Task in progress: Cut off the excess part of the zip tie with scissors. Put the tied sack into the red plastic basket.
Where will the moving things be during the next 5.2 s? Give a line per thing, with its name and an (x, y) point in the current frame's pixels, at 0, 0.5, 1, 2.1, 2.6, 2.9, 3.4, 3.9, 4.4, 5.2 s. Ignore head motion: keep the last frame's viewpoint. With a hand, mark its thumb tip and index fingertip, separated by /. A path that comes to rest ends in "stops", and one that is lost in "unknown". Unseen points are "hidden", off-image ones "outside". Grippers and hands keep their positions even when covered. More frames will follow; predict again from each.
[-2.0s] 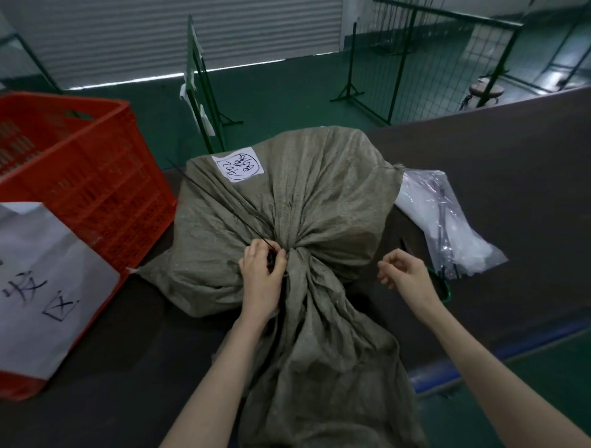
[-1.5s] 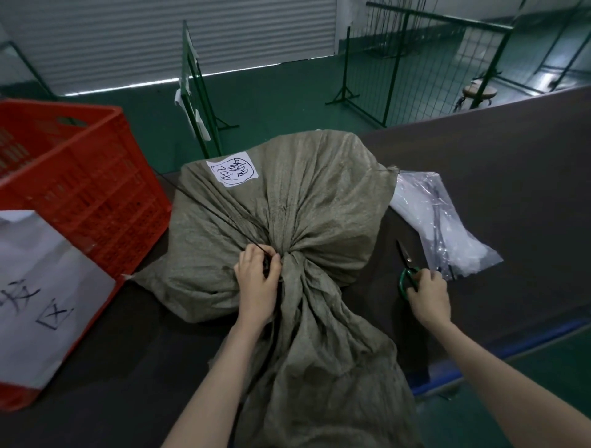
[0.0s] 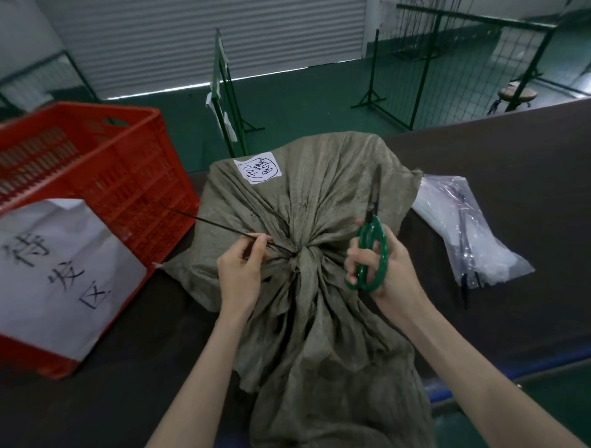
green-handled scissors: (371, 234) (301, 292) (304, 307) (299, 292) (303, 295) (358, 271) (429, 277) (414, 284) (417, 295) (417, 295)
black zip tie tail: (226, 227) (213, 232) (214, 232) (208, 250) (192, 246) (246, 248) (298, 254) (307, 258) (311, 273) (182, 319)
left hand: (262, 235)/(269, 241) (238, 233)/(248, 235) (231, 229)/(243, 231) (235, 248)/(246, 246) (205, 242)/(220, 243) (247, 243)/(260, 258) (312, 258)/(315, 267) (317, 259)/(313, 265) (309, 259)/(311, 259) (147, 299)/(149, 302)
right hand: (346, 256)/(351, 223) (314, 273)/(276, 288) (327, 278)/(279, 309) (304, 274)/(280, 291) (308, 285)/(284, 294) (350, 266)/(336, 265) (411, 276)/(418, 271) (409, 294)/(414, 280) (396, 261)/(392, 255) (235, 332)/(247, 343)

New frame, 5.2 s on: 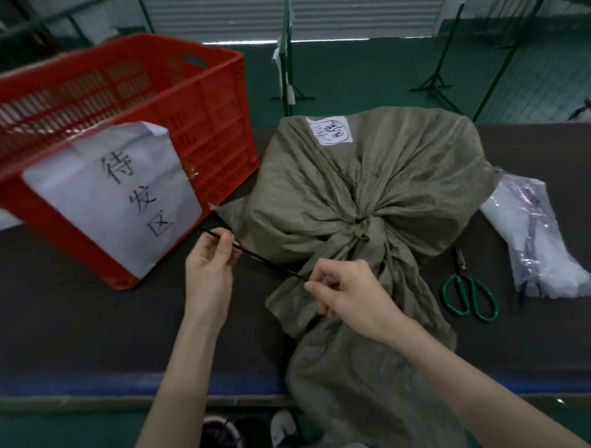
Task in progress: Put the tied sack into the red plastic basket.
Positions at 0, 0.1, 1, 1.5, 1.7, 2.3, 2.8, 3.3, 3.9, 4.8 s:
gray-green woven sack: (368, 215) (368, 215) (368, 215) (368, 215) (368, 215) (368, 215) (368, 215) (364, 218) (379, 223) (374, 79)
black zip tie tail: (259, 258) (238, 267) (143, 447) hidden hidden hidden hidden hidden hidden hidden
left hand: (226, 233)/(231, 235) (196, 245)/(198, 246) (143, 432)/(138, 433) (131, 402)/(137, 393) (159, 358)/(167, 347) (289, 253)/(299, 246) (286, 202)/(278, 187) (274, 205)/(266, 208) (279, 187)/(273, 175) (195, 69)/(172, 37)
right hand: (306, 281)/(316, 293) (291, 288)/(301, 300) (208, 361)/(215, 363) (213, 349)/(218, 353) (225, 337)/(228, 339) (344, 256)/(340, 252) (441, 204)/(460, 192) (432, 188)/(435, 192) (458, 203)/(448, 195) (501, 34)/(483, 11)

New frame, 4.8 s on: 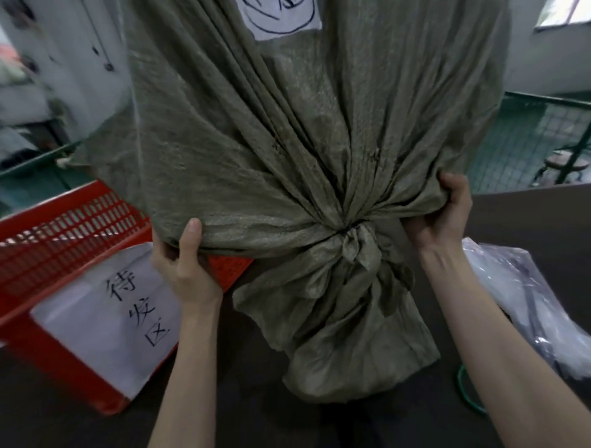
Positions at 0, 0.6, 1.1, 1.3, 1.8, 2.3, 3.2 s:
gray-green woven sack: (342, 208) (228, 166) (147, 165) (140, 193) (141, 190) (149, 220) (162, 227)
left hand: (193, 218)/(175, 195) (60, 209)/(30, 184) outside outside outside (44, 272)/(36, 283) (189, 211)/(171, 193)
right hand: (435, 170)/(419, 148) (311, 117)/(300, 99) (186, 107)/(201, 116) (171, 138)/(190, 148) (185, 146)/(188, 148) (178, 178)/(187, 178) (233, 214)/(235, 211)

